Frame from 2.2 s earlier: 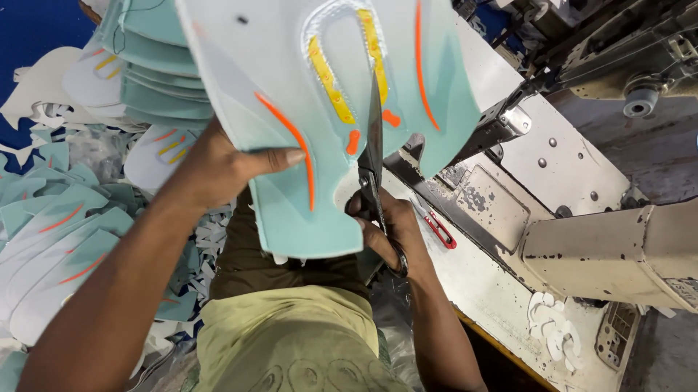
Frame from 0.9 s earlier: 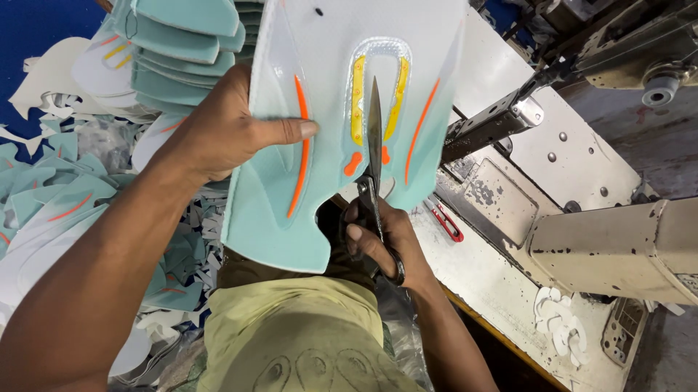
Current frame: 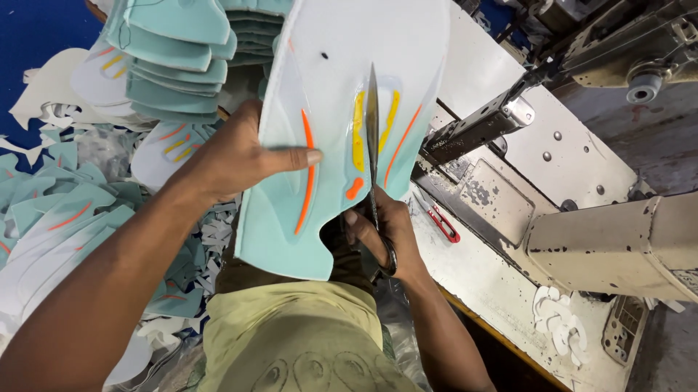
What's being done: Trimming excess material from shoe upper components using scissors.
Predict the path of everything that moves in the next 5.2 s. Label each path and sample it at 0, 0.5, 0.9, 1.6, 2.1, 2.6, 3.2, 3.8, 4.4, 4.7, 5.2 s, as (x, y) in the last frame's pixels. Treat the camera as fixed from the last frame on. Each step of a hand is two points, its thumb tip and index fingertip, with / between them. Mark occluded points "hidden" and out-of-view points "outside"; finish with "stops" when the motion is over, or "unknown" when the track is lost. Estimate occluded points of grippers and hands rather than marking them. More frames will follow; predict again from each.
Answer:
large metal scissors: (373, 180) (368, 169) (365, 153) (346, 124) (348, 117) (346, 146) (348, 143) (349, 129) (345, 130) (346, 126) (353, 128)
mint and white shoe upper: (349, 131) (344, 154) (344, 154) (330, 158) (346, 148) (356, 145) (356, 139) (332, 118) (309, 124) (312, 125) (329, 156)
left hand: (317, 162)/(319, 135) (322, 148)/(325, 124) (322, 157)/(322, 127) (283, 141)/(280, 105) (289, 165)/(273, 116) (262, 174)/(259, 138) (290, 172)/(291, 143) (302, 158)/(288, 120) (289, 148)/(273, 107) (295, 151)/(275, 102) (308, 180)/(289, 127)
right hand: (350, 214)/(350, 210) (338, 225)/(338, 193) (341, 216)/(343, 185) (330, 210)/(330, 206) (310, 212)/(309, 213) (326, 230)/(326, 224) (367, 220)/(353, 217) (362, 215)/(348, 208) (365, 209)/(351, 197) (371, 207)/(358, 190) (420, 204)/(380, 181)

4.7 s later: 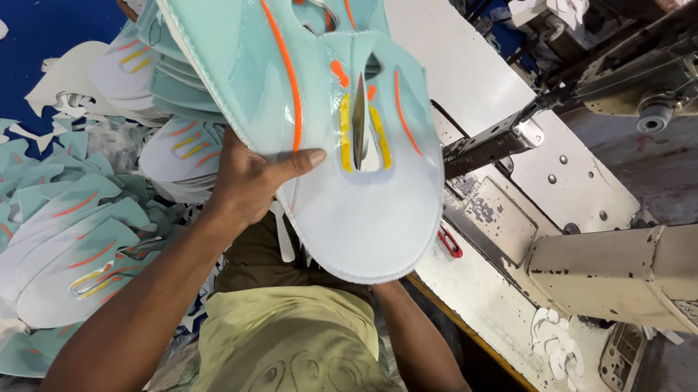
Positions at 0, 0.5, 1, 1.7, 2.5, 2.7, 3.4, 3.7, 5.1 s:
large metal scissors: (359, 136) (369, 139) (367, 163) (377, 152) (358, 225) (349, 203) (348, 212) (354, 214) (386, 174)
mint and white shoe upper: (349, 136) (357, 166) (353, 173) (328, 198) (161, 224) (149, 228) (61, 254) stops
mint and white shoe upper: (215, 19) (215, 19) (215, 19) (215, 19) (215, 19) (215, 19) (290, 4) outside (326, 83)
left hand: (318, 158)/(302, 109) (327, 187)/(311, 134) (322, 191)/(311, 135) (290, 178)/(299, 104) (136, 221)/(155, 158) unknown
right hand: (378, 217)/(366, 200) (429, 219)/(391, 193) (407, 211)/(383, 195) (404, 206)/(383, 193) (341, 237)/(345, 228) (340, 240)/(345, 235) (337, 254)/(342, 244) (337, 253)/(339, 229) (379, 240)/(369, 231)

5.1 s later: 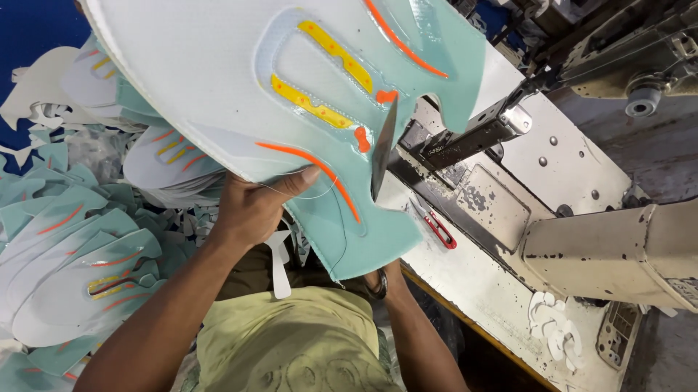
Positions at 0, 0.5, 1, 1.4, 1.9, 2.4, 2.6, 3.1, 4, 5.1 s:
large metal scissors: (380, 169) (370, 193) (369, 198) (360, 203) (358, 205) (365, 201) (369, 191) (362, 190) (370, 147) (364, 129)
mint and white shoe upper: (311, 87) (324, 98) (335, 112) (337, 128) (343, 128) (346, 143) (349, 153) (336, 170) (344, 182) (377, 154)
left hand: (310, 176)/(306, 151) (301, 181)/(302, 160) (301, 177)/(307, 150) (299, 160)/(296, 113) (302, 151)/(301, 110) (309, 165)/(315, 119) (314, 173)/(319, 131) (320, 155)/(315, 123) (321, 158)/(322, 123) (302, 188)/(285, 143)
right hand: (376, 237)/(365, 227) (353, 228)/(356, 216) (349, 239)/(354, 227) (348, 250)/(347, 239) (342, 248)/(343, 240) (347, 241)/(347, 233) (345, 236)/(343, 226) (344, 244)/(339, 218) (348, 228)/(351, 205) (364, 216)/(343, 217)

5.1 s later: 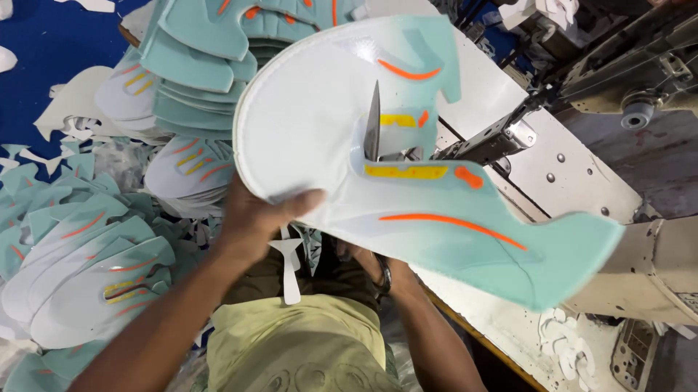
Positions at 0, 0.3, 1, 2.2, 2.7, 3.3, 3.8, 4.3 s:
large metal scissors: (373, 142) (349, 168) (357, 151) (368, 153) (374, 158) (376, 151) (376, 147) (380, 139)
mint and white shoe upper: (382, 158) (364, 173) (377, 139) (346, 140) (346, 146) (348, 145) (355, 151) (362, 165)
left hand: (312, 193)/(298, 151) (290, 168)/(288, 136) (310, 197)/(311, 152) (319, 169)/(302, 132) (320, 163)/(308, 138) (328, 169)/(319, 141) (336, 178)/(326, 140) (343, 193)/(333, 152)
right hand: (372, 226)/(351, 226) (352, 261)/(355, 238) (364, 234)/(367, 208) (374, 227)/(377, 206) (373, 229)/(377, 206) (379, 235)/(383, 212) (384, 238)/(389, 215) (386, 241)/(391, 218)

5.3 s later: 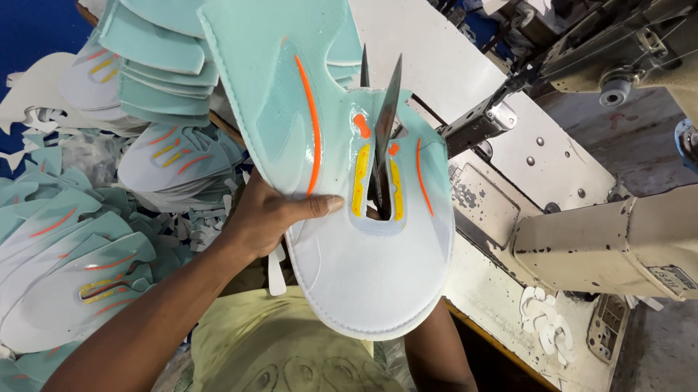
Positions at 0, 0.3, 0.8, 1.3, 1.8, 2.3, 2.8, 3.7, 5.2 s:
large metal scissors: (380, 169) (377, 171) (372, 169) (368, 175) (345, 149) (352, 199) (370, 221) (343, 202) (360, 154)
mint and white shoe upper: (358, 185) (354, 187) (345, 209) (333, 213) (281, 205) (8, 277) stops
mint and white shoe upper with white tab: (164, 13) (164, 13) (164, 13) (164, 13) (164, 13) (164, 13) outside (246, 41) (258, 78)
left hand: (333, 206)/(328, 163) (330, 210)/(327, 163) (299, 184)/(304, 147) (296, 180)/(302, 146) (237, 182)/(236, 128) (117, 59)/(90, 40) outside (245, 151)/(241, 117) (267, 166)/(272, 149)
right hand: (374, 241)/(380, 217) (375, 244)/(382, 220) (374, 244)/(381, 220) (366, 244)/(374, 214) (357, 235)/(364, 205) (340, 233)/(342, 227) (352, 252)/(355, 239) (321, 234)/(323, 211) (359, 225)/(350, 222)

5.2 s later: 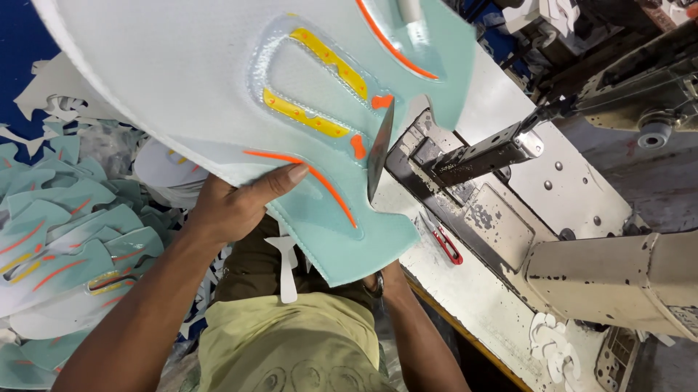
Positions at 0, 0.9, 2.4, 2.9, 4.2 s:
large metal scissors: (377, 163) (369, 207) (378, 214) (384, 215) (386, 196)
mint and white shoe upper with white tab: (305, 93) (332, 117) (376, 153) (378, 162) (378, 194)
left hand: (296, 174)/(301, 158) (292, 179)/(297, 158) (326, 167)/(336, 121) (332, 172)/(343, 139) (343, 175)/(352, 149)
right hand: (372, 234)/(362, 231) (349, 237)/(353, 223) (364, 263)/(361, 242) (364, 258)/(360, 242) (354, 260)/(356, 206)

